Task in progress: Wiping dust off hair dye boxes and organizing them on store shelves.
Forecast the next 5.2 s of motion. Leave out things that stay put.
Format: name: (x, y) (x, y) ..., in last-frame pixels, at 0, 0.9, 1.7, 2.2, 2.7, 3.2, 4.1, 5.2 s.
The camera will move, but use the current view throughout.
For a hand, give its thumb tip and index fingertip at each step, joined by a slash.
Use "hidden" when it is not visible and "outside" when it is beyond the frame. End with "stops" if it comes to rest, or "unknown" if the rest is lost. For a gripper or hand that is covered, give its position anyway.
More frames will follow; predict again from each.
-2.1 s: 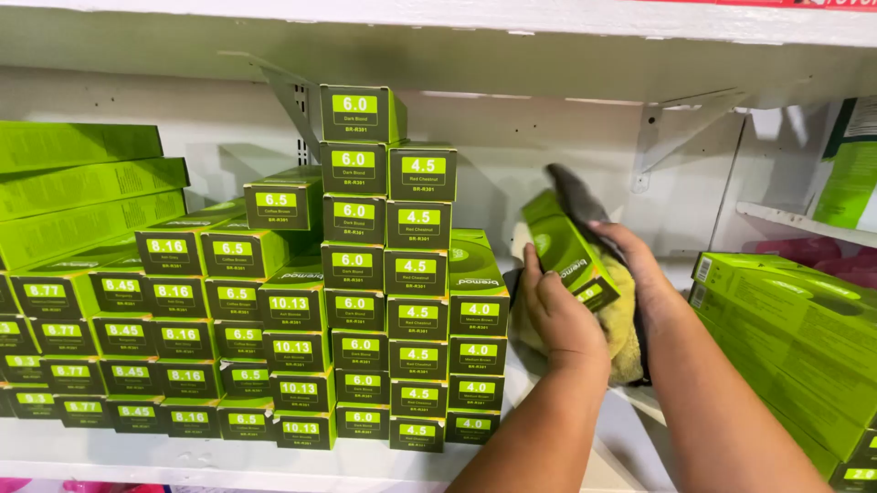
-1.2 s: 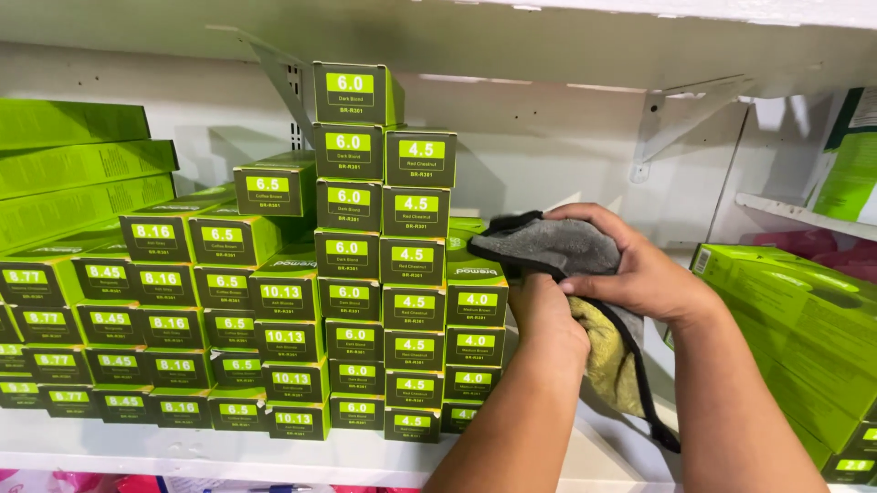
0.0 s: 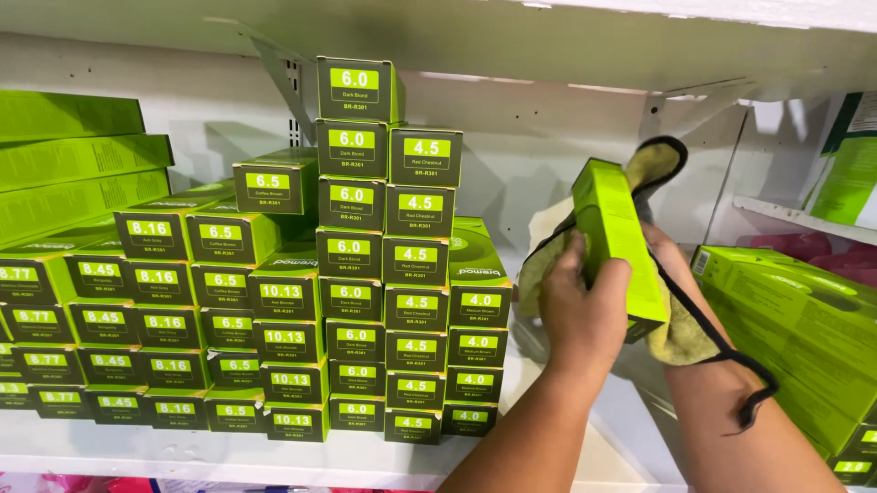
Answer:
gray and yellow cleaning cloth: (660, 288) (528, 332) (532, 340) (532, 340) (532, 340) (532, 340) (573, 262) (701, 283)
green 4.0 hair dye box: (617, 246) (583, 236) (667, 348) (747, 402) (752, 408) (846, 476) stops
green 4.0 hair dye box: (477, 268) (477, 268) (477, 268) (477, 268) (477, 268) (477, 268) (477, 268) (675, 311)
left hand: (619, 259)/(590, 227) (579, 246)/(537, 223) (692, 366)/(647, 327) (722, 442)/(679, 364) (733, 444)/(701, 358) (668, 437)/(654, 353) (517, 346)/(487, 279) (685, 386)/(698, 244)
right hand: (592, 228)/(579, 216) (586, 337)/(587, 339) (773, 345)/(749, 306) (776, 382)/(698, 347) (760, 402)/(688, 341) (739, 376)/(633, 314) (595, 256)/(594, 217) (698, 235)/(661, 243)

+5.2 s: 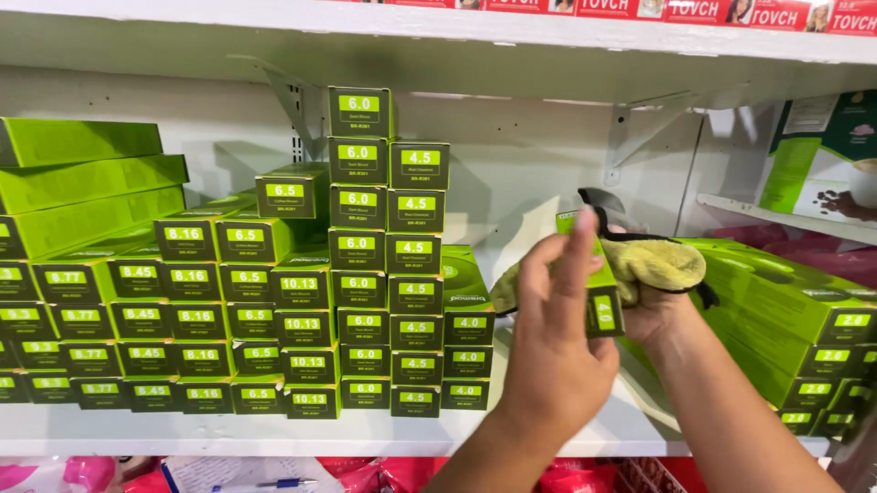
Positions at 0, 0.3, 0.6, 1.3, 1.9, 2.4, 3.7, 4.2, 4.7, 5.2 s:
gray and yellow cleaning cloth: (641, 264) (624, 286) (618, 263) (634, 255) (576, 273) (564, 281) (558, 226) (568, 170) (509, 276) (553, 323)
green 4.0 hair dye box: (592, 274) (581, 285) (578, 294) (592, 300) (521, 235) hidden (550, 295) (568, 265) (544, 243) (632, 275)
left hand: (604, 332)/(587, 218) (585, 327)/(573, 227) (603, 350)/(568, 294) (616, 342)/(615, 293) (522, 264)/(525, 238) (549, 287)/(528, 273) (530, 279)/(550, 279) (542, 286)/(563, 282) (545, 265)/(529, 232) (653, 283)/(586, 261)
right hand: (634, 223)/(607, 232) (611, 251)/(588, 256) (592, 233)/(571, 244) (637, 235)/(609, 238) (602, 284)/(597, 248) (571, 310)/(568, 251) (600, 244)/(586, 232) (587, 175)/(587, 169) (576, 265)/(553, 259) (729, 265)/(693, 241)

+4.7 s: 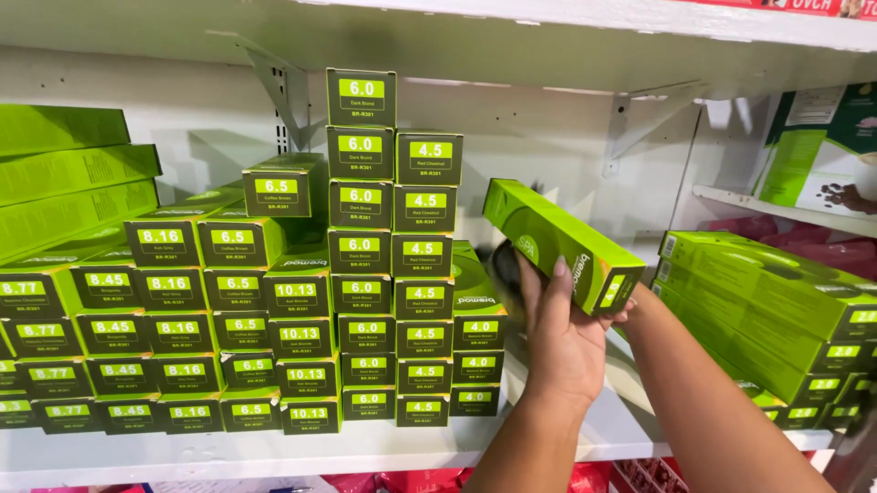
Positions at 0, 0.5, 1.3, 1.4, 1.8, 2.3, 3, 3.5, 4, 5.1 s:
gray and yellow cleaning cloth: (508, 274) (569, 330) (569, 330) (569, 330) (569, 330) (569, 330) (569, 330) (569, 330) (569, 330) (583, 354)
green 4.0 hair dye box: (559, 242) (656, 275) (741, 341) (747, 341) (737, 337) (747, 337) (725, 333) stops
green 4.0 hair dye box: (476, 294) (476, 294) (476, 294) (476, 294) (476, 294) (476, 294) (476, 294) (476, 294) (518, 300) (549, 251)
left hand: (558, 265)/(535, 228) (668, 282)/(591, 258) (783, 364)/(651, 317) (777, 431)/(674, 324) (765, 403)/(663, 304) (776, 384)/(699, 316) (705, 380)/(649, 261) (519, 383)/(513, 307) (507, 370)/(508, 327) (580, 310)/(493, 231)
right hand: (576, 261)/(551, 255) (744, 262)/(704, 237) (723, 319)/(701, 290) (725, 320)/(699, 282) (766, 344)/(713, 302) (783, 336)/(722, 304) (615, 301)/(587, 258) (499, 254)/(504, 270) (488, 276)/(492, 307) (532, 337)/(512, 294)

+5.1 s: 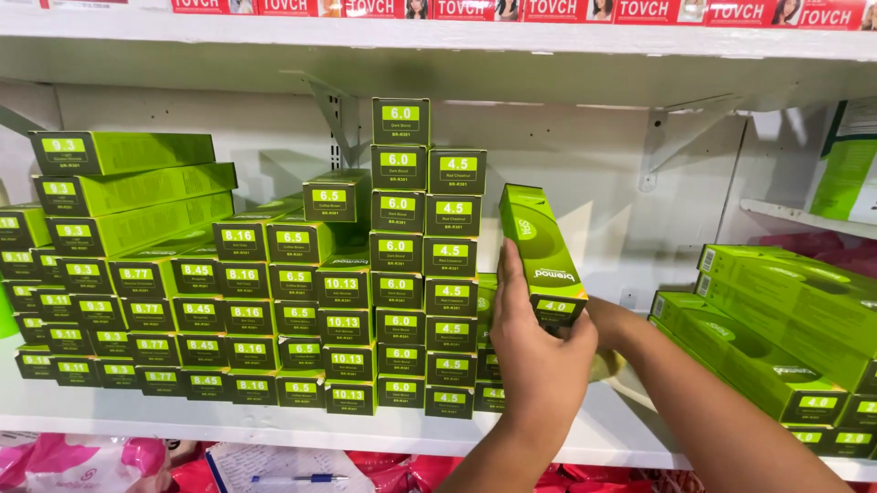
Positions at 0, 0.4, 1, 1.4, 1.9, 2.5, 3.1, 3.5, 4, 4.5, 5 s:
gray and yellow cleaning cloth: (603, 362) (623, 250) (555, 259) (580, 263) (595, 222) (558, 236) (570, 233) (590, 231) (594, 237) (574, 233) (571, 228)
green 4.0 hair dye box: (540, 253) (533, 268) (556, 294) (559, 286) (544, 235) (531, 211) (564, 255) (566, 260) (543, 253) (536, 261) (535, 251)
left hand: (583, 311)/(504, 239) (577, 313)/(516, 257) (587, 322)/(539, 271) (604, 321)/(501, 246) (591, 269)/(533, 228) (545, 248)/(536, 236) (564, 254)/(568, 244) (548, 263)/(555, 244) (530, 243)/(522, 248) (530, 244)/(524, 263) (525, 242)/(517, 256)
right hand: (555, 345)/(538, 304) (641, 229)/(638, 210) (550, 250)/(555, 235) (558, 252)/(565, 245) (591, 197)/(574, 213) (560, 209)/(553, 205) (574, 211)/(550, 220) (608, 213)/(590, 219) (597, 219)/(589, 220) (563, 241)/(565, 214) (570, 233)/(568, 204)

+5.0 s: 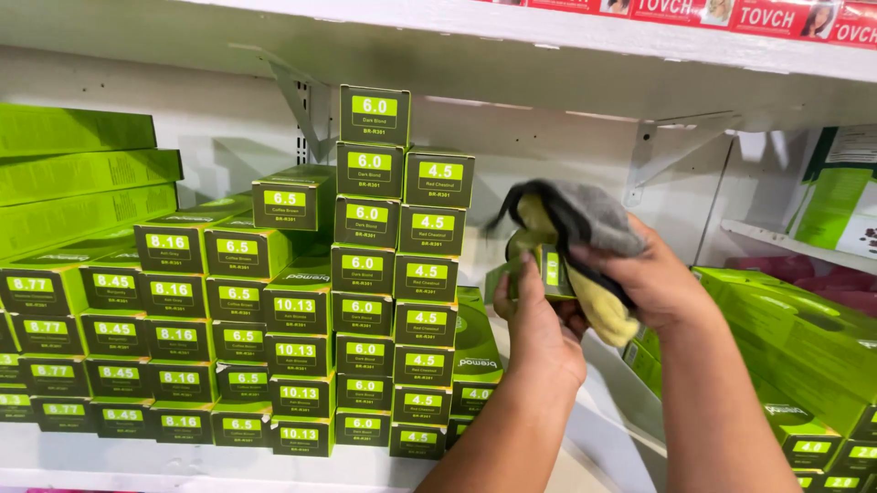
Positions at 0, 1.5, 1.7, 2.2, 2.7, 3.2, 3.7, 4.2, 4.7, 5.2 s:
gray and yellow cleaning cloth: (582, 246) (527, 332) (527, 332) (527, 332) (527, 332) (527, 332) (527, 332) (527, 332) (527, 332) (538, 346)
green 4.0 hair dye box: (537, 271) (727, 307) (762, 340) (799, 350) (783, 356) (780, 420) stops
green 4.0 hair dye box: (474, 353) (474, 353) (474, 353) (474, 353) (474, 353) (474, 353) (495, 375) (529, 327) (528, 367) (521, 357)
left hand: (522, 257)/(509, 270) (767, 325)/(698, 285) (802, 339)/(726, 310) (822, 362)/(691, 297) (787, 350)/(683, 303) (612, 447)/(643, 362) (526, 465)/(490, 388) (527, 468)/(478, 416) outside/(471, 337) (584, 449)/(490, 322)
right hand: (577, 251)/(575, 215) (819, 351)/(809, 296) (837, 365)/(801, 307) (860, 398)/(808, 325) (822, 382)/(780, 312) (541, 327)/(550, 275) (475, 354)/(494, 343) (533, 310)/(554, 286) (566, 333)/(556, 312) (522, 380)/(509, 325)

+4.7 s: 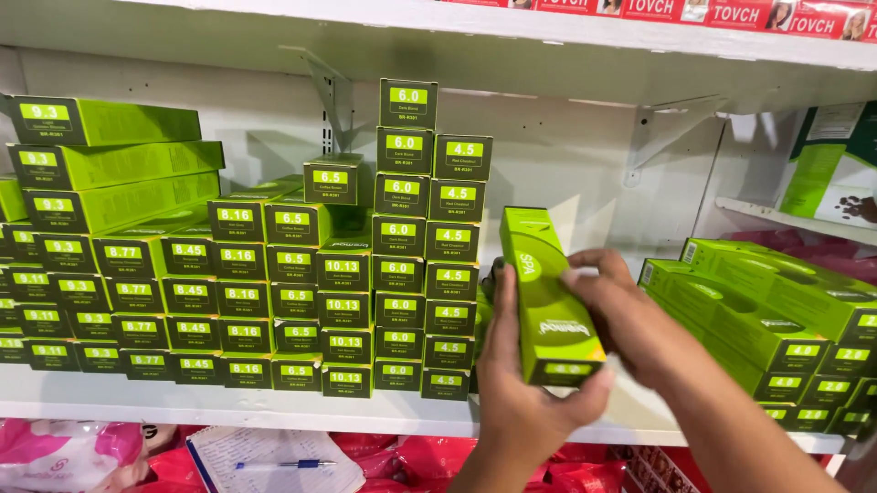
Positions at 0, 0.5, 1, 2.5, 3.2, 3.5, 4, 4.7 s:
gray and yellow cleaning cloth: (492, 281) (528, 290) (566, 300) (573, 290) (556, 283) (638, 260) (609, 245) (561, 261)
green 4.0 hair dye box: (548, 294) (543, 286) (530, 302) (524, 284) (556, 274) (571, 271) (559, 284) (557, 308)
left hand: (606, 371)/(505, 266) (593, 349)/(516, 264) (594, 361)/(544, 281) (520, 265)/(521, 238) (514, 281)/(534, 273) (562, 294)/(550, 271) (566, 311)/(547, 261) (539, 288)/(538, 261)
right hand: (577, 273)/(568, 262) (539, 325)/(526, 282) (571, 318)/(559, 250) (571, 310)/(592, 256) (548, 307)/(576, 256) (642, 267)/(669, 227) (610, 239)/(628, 217) (568, 284)/(591, 230)

